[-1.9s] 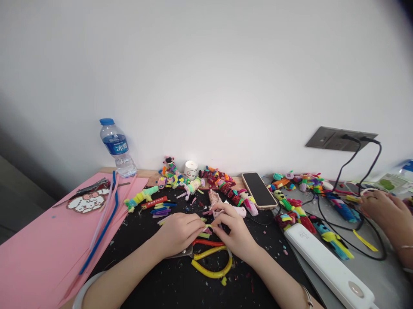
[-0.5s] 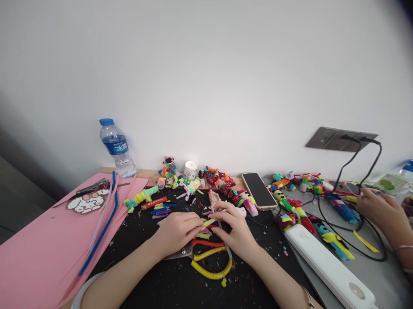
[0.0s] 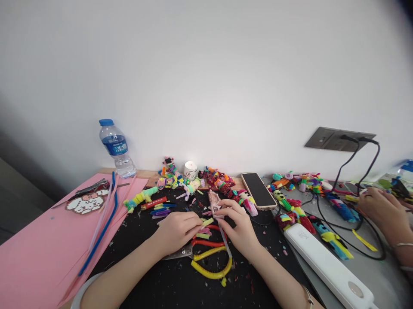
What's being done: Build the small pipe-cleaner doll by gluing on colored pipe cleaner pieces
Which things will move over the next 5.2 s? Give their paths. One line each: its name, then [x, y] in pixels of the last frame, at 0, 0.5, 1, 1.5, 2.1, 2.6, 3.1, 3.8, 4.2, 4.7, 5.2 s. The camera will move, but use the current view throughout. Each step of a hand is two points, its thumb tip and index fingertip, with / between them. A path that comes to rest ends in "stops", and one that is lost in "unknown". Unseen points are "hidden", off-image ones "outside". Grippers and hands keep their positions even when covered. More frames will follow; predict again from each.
right hand: [220, 218]/[215, 216] [225, 213]/[227, 224] [223, 214]/[224, 223] [224, 212]/[227, 226] [216, 223]/[210, 217] [213, 225]/[208, 227] [214, 225]/[211, 229] [214, 225]/[212, 231] [214, 224]/[210, 227] [215, 224]/[212, 227] [215, 223]/[213, 229]

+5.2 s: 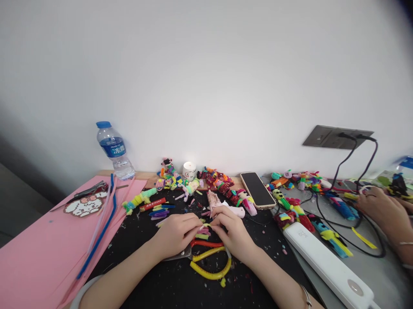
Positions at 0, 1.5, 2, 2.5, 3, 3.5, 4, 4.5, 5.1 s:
light green pipe cleaner piece: [206, 225] [206, 225] [208, 222] [207, 225] [210, 224] [206, 220] [200, 206] [193, 202] [191, 221]
left hand: [200, 226]/[204, 229] [201, 228]/[206, 225] [199, 224]/[205, 225] [199, 227]/[205, 230] [200, 227]/[204, 230] [199, 224]/[204, 225] [193, 213]/[197, 214] [189, 208]/[192, 210] [186, 223]/[197, 219]
right hand: [213, 224]/[212, 229] [215, 220]/[213, 227] [211, 226]/[207, 218] [211, 225]/[210, 230] [213, 225]/[208, 224] [226, 210]/[226, 223] [223, 212]/[229, 223] [236, 203]/[234, 219] [232, 205]/[234, 219]

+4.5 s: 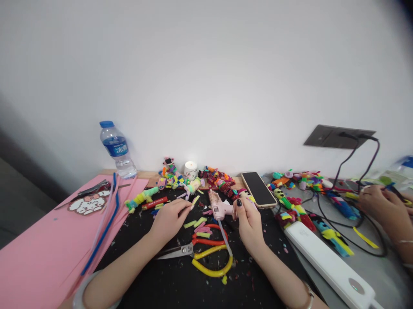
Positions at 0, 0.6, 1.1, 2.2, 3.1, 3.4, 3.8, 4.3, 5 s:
light green pipe cleaner piece: [195, 201] [192, 219] [191, 224] stops
black pipe cleaner piece: hidden hidden hidden [193, 208] [202, 212] [203, 215] [203, 217] [208, 220] [208, 218]
left hand: [190, 207]/[194, 208] [188, 222]/[199, 218] [189, 225]/[203, 224] [187, 209]/[192, 211] [201, 218]/[201, 211] [204, 220]/[201, 211] [204, 222]/[203, 213] [205, 227]/[207, 216] [203, 217]/[201, 224]
right hand: [238, 202]/[236, 217] [234, 204]/[235, 218] [231, 206]/[231, 212] [230, 207]/[232, 219] [225, 211]/[231, 224] [227, 209]/[222, 221] [221, 217]/[221, 226] [217, 221]/[215, 224] [216, 222]/[213, 228]

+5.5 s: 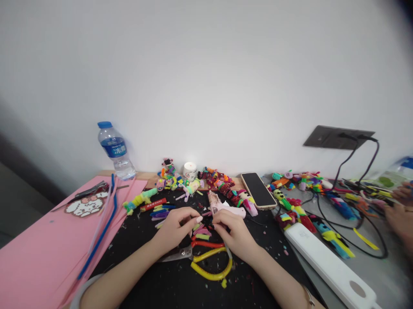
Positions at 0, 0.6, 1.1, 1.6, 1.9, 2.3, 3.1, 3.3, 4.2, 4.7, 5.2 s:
black pipe cleaner piece: [206, 220] [207, 221] [209, 226] [209, 224] [200, 208] [197, 205] [197, 204] stops
left hand: [201, 216]/[200, 225] [203, 224]/[202, 231] [206, 233]/[200, 243] [204, 228]/[205, 234] [196, 212]/[197, 218] [195, 210]/[195, 215] [194, 209]/[194, 214] [194, 209]/[194, 214] [193, 209]/[195, 212] [190, 206]/[191, 214] [189, 207]/[191, 215]
right hand: [216, 223]/[214, 230] [215, 225]/[212, 229] [219, 220]/[217, 228] [219, 219]/[216, 224] [227, 210]/[229, 221] [227, 207]/[225, 214] [231, 207]/[223, 203] [229, 208]/[223, 202] [231, 217]/[224, 200] [227, 212]/[225, 203] [220, 216]/[221, 219]

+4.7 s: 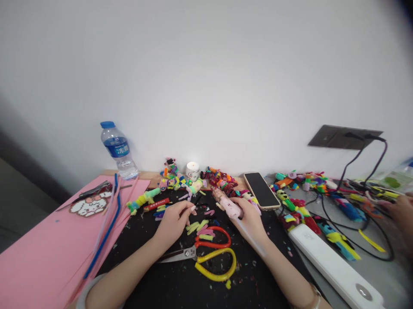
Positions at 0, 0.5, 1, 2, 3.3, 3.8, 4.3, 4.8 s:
pink hot glue gun: [228, 206] [222, 212] [222, 212] [224, 210] [227, 207] stops
right hand: [230, 212]/[228, 203] [223, 216]/[225, 219] [222, 217]/[225, 220] [225, 215]/[227, 219] [227, 214]/[230, 217] stops

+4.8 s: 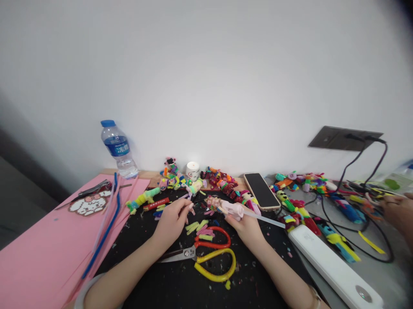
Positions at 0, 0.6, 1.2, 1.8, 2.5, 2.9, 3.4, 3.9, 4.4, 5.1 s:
pink hot glue gun: [226, 207] [225, 206] [221, 212] [218, 206] stops
black pipe cleaner piece: [196, 200] [197, 201] [203, 209] [209, 222] stops
left hand: [191, 205]/[192, 212] [194, 206]/[194, 213] [200, 213]/[198, 220] [205, 225]/[204, 234] [205, 226]/[203, 234] [205, 226]/[204, 234] [206, 228]/[204, 230] stops
right hand: [227, 213]/[230, 217] [229, 213]/[226, 206] [237, 220]/[227, 205] [218, 227]/[209, 214] [219, 223]/[213, 220] [220, 223]/[213, 221] [220, 223]/[214, 222] [218, 225]/[211, 225] [217, 225]/[211, 226] [219, 224]/[214, 224]

